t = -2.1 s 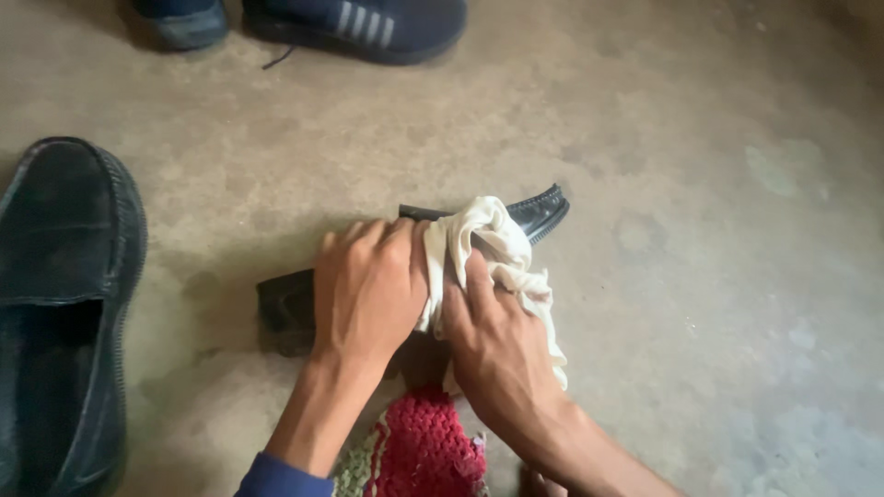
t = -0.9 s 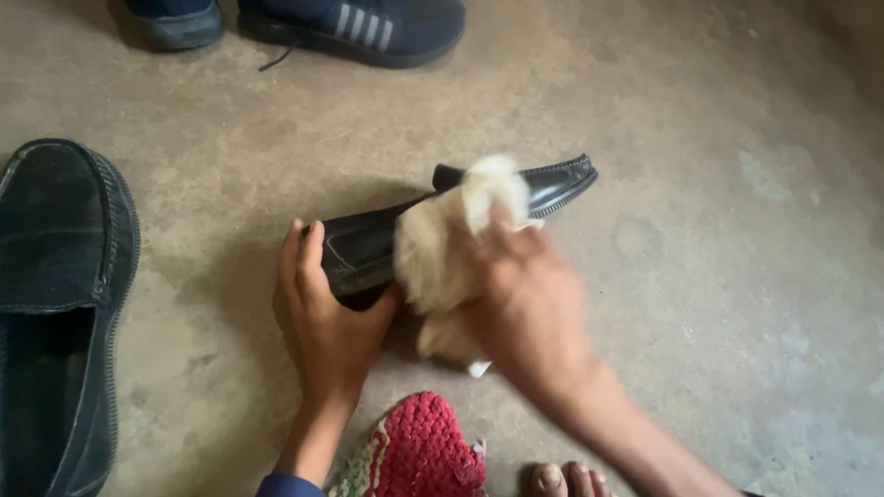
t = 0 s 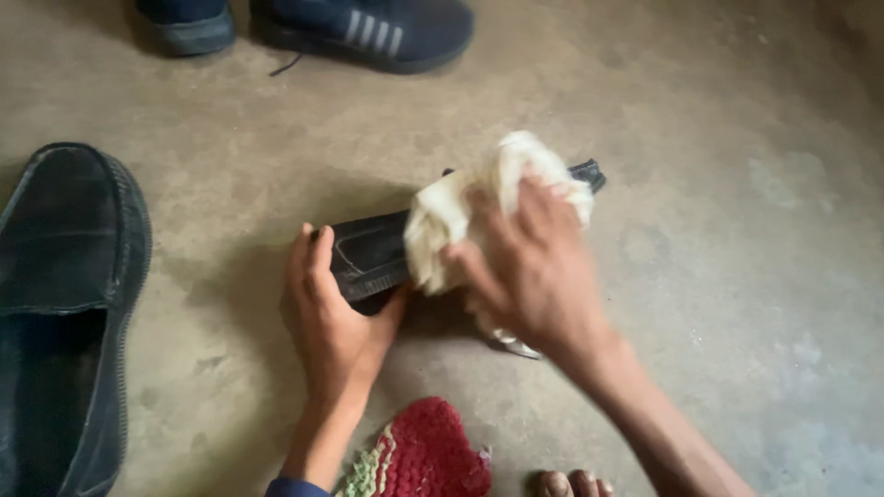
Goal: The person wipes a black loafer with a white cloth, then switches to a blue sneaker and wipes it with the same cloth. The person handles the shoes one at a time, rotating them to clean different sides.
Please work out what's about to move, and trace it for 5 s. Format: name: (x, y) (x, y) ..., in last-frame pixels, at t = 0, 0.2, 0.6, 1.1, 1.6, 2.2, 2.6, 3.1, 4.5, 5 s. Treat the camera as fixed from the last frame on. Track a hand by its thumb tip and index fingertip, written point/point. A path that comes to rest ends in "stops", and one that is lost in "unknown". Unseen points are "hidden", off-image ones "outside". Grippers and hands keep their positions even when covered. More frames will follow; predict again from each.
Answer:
black loafer: (449, 232) (447, 235) (460, 221) (448, 243) (468, 281) (454, 248) (438, 247) (444, 279) (384, 189) (426, 219)
white cloth: (490, 221) (508, 219) (447, 272) (533, 233) (525, 310) (491, 342) (537, 250) (428, 277) (420, 213) (453, 291)
left hand: (400, 285)/(321, 230) (408, 286)/(320, 232) (390, 283)/(323, 231) (406, 290)/(305, 229) (492, 325)/(445, 304) (371, 224)/(454, 210) (427, 261)/(473, 258) (376, 292)/(416, 265) (381, 283)/(428, 243) (426, 331)/(456, 272)
right hand: (449, 257)/(465, 216) (468, 230)/(504, 174) (358, 362)/(382, 273) (550, 215)/(548, 175) (521, 227)/(531, 255) (483, 249)/(461, 298) (604, 171)/(550, 186) (412, 303)/(415, 240) (373, 335)/(347, 265) (457, 294)/(421, 238)

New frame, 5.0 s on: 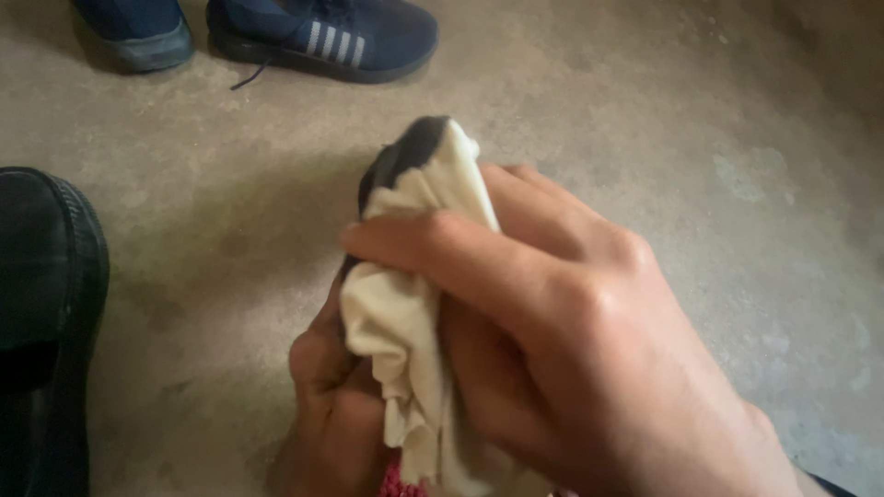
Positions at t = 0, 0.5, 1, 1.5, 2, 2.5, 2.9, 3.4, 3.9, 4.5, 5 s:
black loafer: (394, 221) (392, 298) (395, 277) (376, 283) (373, 274) (366, 266) (364, 263) (345, 286) (371, 281) (375, 265) (370, 265)
white cloth: (421, 297) (475, 299) (471, 318) (469, 318) (480, 297) (461, 281) (461, 286) (479, 218) (389, 267) (443, 214) (364, 249)
left hand: (396, 339)/(429, 274) (291, 392)/(339, 355) (338, 332)/(331, 315) (427, 270)/(429, 307) (437, 284)/(430, 269) (439, 314)/(444, 250) (428, 292)/(440, 260) (406, 302)/(408, 294) (354, 279)/(375, 244) (343, 263)/(395, 239) (341, 262)/(377, 248)
right hand: (426, 299)/(386, 242) (463, 208)/(447, 173) (456, 249)/(441, 224) (453, 249)/(475, 223) (477, 225)/(514, 199) (443, 300)/(454, 242) (459, 301)/(451, 257) (470, 269)/(489, 220) (400, 305)/(387, 227) (487, 223)/(457, 179) (442, 261)/(395, 222)

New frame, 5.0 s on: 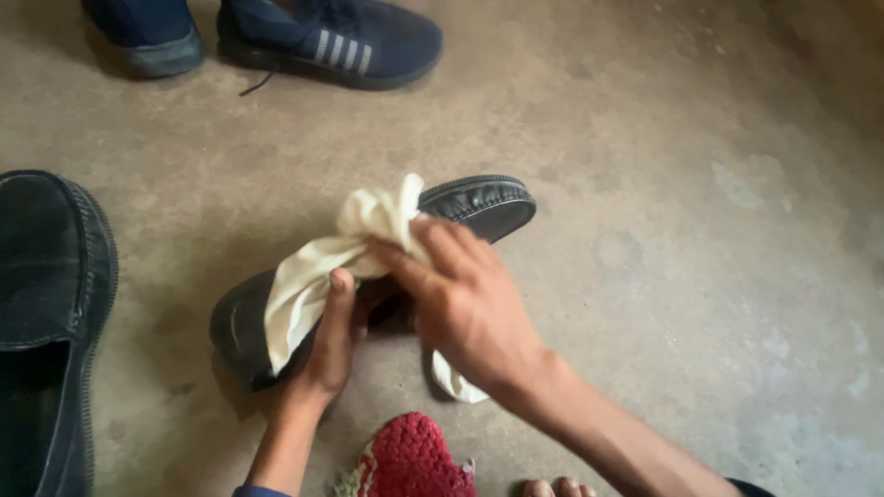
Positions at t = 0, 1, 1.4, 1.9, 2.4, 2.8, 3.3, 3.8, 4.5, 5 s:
white cloth: (359, 260) (469, 215) (393, 258) (456, 223) (416, 245) (501, 246) (428, 221) (439, 236) (452, 224) (492, 230)
left hand: (338, 273)/(375, 259) (351, 280)/(380, 255) (345, 278)/(379, 260) (384, 293)/(380, 260) (385, 293)/(385, 269) (387, 299)/(386, 267) (384, 321)/(388, 272) (378, 316)/(376, 267) (373, 302)/(366, 261) (377, 291)/(374, 256)
right hand: (435, 271)/(389, 234) (519, 215)/(478, 170) (423, 328)/(369, 273) (491, 250)/(462, 202) (450, 278)/(408, 235) (516, 222)/(500, 175) (465, 259)/(427, 217) (446, 278)/(410, 237) (462, 281)/(424, 233) (501, 248)/(470, 204)

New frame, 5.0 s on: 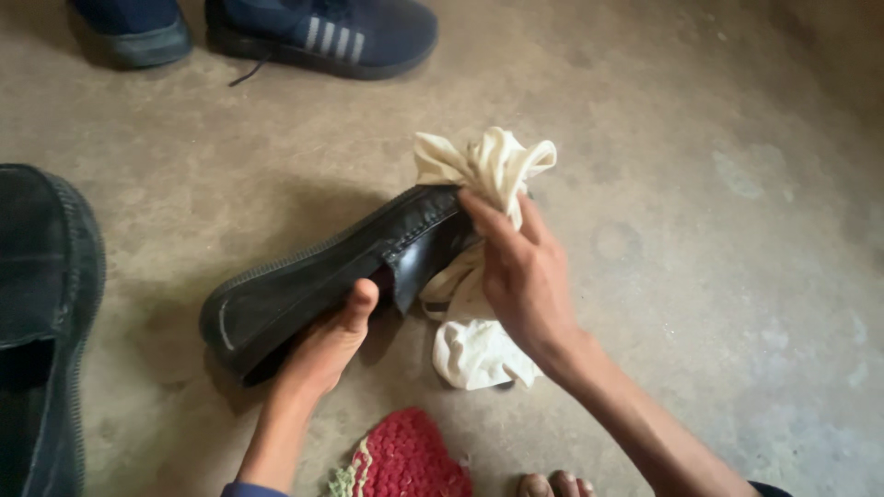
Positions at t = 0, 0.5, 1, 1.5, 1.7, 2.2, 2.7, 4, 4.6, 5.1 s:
black loafer: (362, 265) (312, 271) (324, 241) (335, 241) (340, 243) (339, 243) (384, 222) (323, 229) (302, 219) (319, 229)
white cloth: (483, 221) (435, 231) (439, 228) (421, 228) (447, 218) (416, 223) (404, 221) (397, 265) (400, 269) (444, 256)
left hand: (366, 284)/(364, 249) (348, 294)/(357, 257) (368, 293)/(369, 291) (407, 273)/(363, 211) (410, 282)/(369, 213) (351, 284)/(317, 222) (339, 274)/(317, 231) (413, 324)/(405, 336) (369, 280)/(319, 273) (365, 221)/(290, 216)
right hand: (492, 239)/(461, 194) (455, 284)/(416, 241) (452, 272)/(445, 227) (430, 268)/(403, 229) (471, 222)/(436, 189) (425, 282)/(380, 228) (438, 273)/(404, 223) (423, 290)/(403, 246) (409, 353)/(433, 265) (457, 295)/(506, 250)

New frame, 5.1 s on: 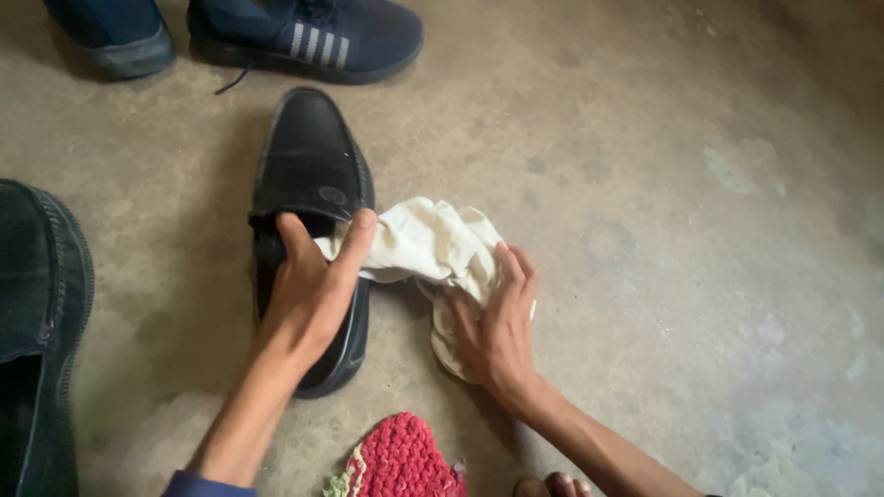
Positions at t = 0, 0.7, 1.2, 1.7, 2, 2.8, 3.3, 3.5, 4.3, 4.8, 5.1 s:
black loafer: (312, 232) (331, 278) (350, 285) (359, 277) (363, 283) (360, 283) (357, 282) (356, 282) (370, 286) (352, 289) (355, 293)
white cloth: (439, 255) (433, 276) (442, 288) (445, 280) (444, 285) (444, 285) (441, 284) (440, 285) (459, 286) (408, 227) (414, 228)
left hand: (358, 223)/(284, 219) (362, 243)/(362, 235) (402, 272)/(396, 258) (405, 268)/(394, 258) (405, 267)/(392, 255) (406, 270)/(393, 254) (405, 270)/(397, 254) (404, 268)/(396, 254) (409, 269)/(399, 254) (399, 274)/(394, 247) (397, 277)/(392, 243)
right hand: (453, 294)/(501, 248) (450, 310)/(475, 263) (462, 314)/(490, 255) (464, 311)/(479, 255) (465, 311)/(480, 257) (463, 309)/(478, 257) (461, 309)/(475, 257) (462, 309)/(475, 256) (489, 290)/(494, 256) (416, 241)/(398, 186) (427, 247)/(396, 211)

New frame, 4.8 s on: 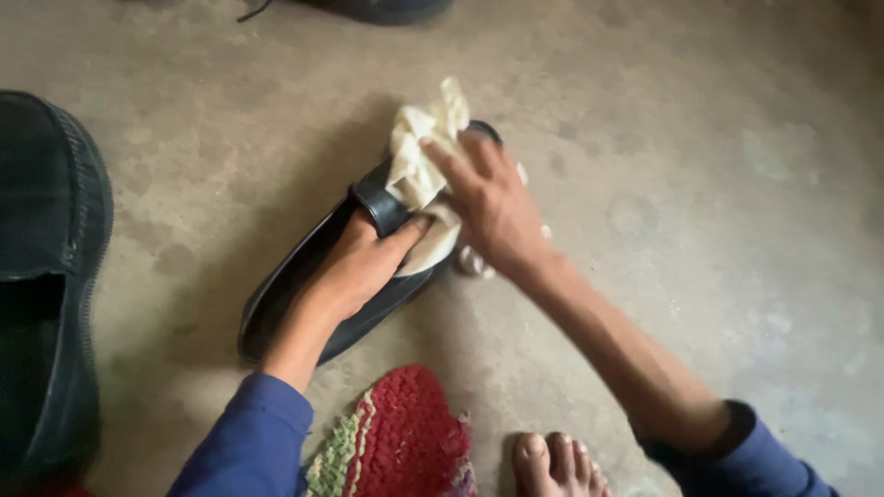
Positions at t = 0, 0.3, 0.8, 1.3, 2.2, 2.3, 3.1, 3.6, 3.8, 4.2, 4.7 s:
black loafer: (370, 237) (373, 242) (373, 238) (380, 238) (387, 239) (384, 238) (376, 241) (380, 236) (372, 240) (373, 240) (354, 226)
white cloth: (434, 179) (440, 181) (480, 170) (494, 179) (493, 193) (485, 194) (455, 244) (481, 202) (452, 251) (497, 256) (539, 231)
left hand: (419, 227)/(415, 200) (416, 230)/(413, 196) (424, 226)/(416, 202) (429, 227)/(419, 204) (435, 226)/(419, 203) (431, 228)/(415, 203) (419, 230)/(415, 197) (432, 225)/(425, 197) (422, 224)/(412, 199) (423, 214)/(409, 196) (403, 277)/(368, 232)
right hand: (440, 195)/(429, 134) (450, 202)/(424, 161) (498, 188)/(473, 139) (505, 190)/(485, 138) (499, 214)/(482, 154) (493, 228)/(472, 170) (468, 283)/(446, 230) (496, 242)/(474, 183) (468, 296)/(445, 244) (500, 267)/(504, 226) (424, 311)/(409, 196)

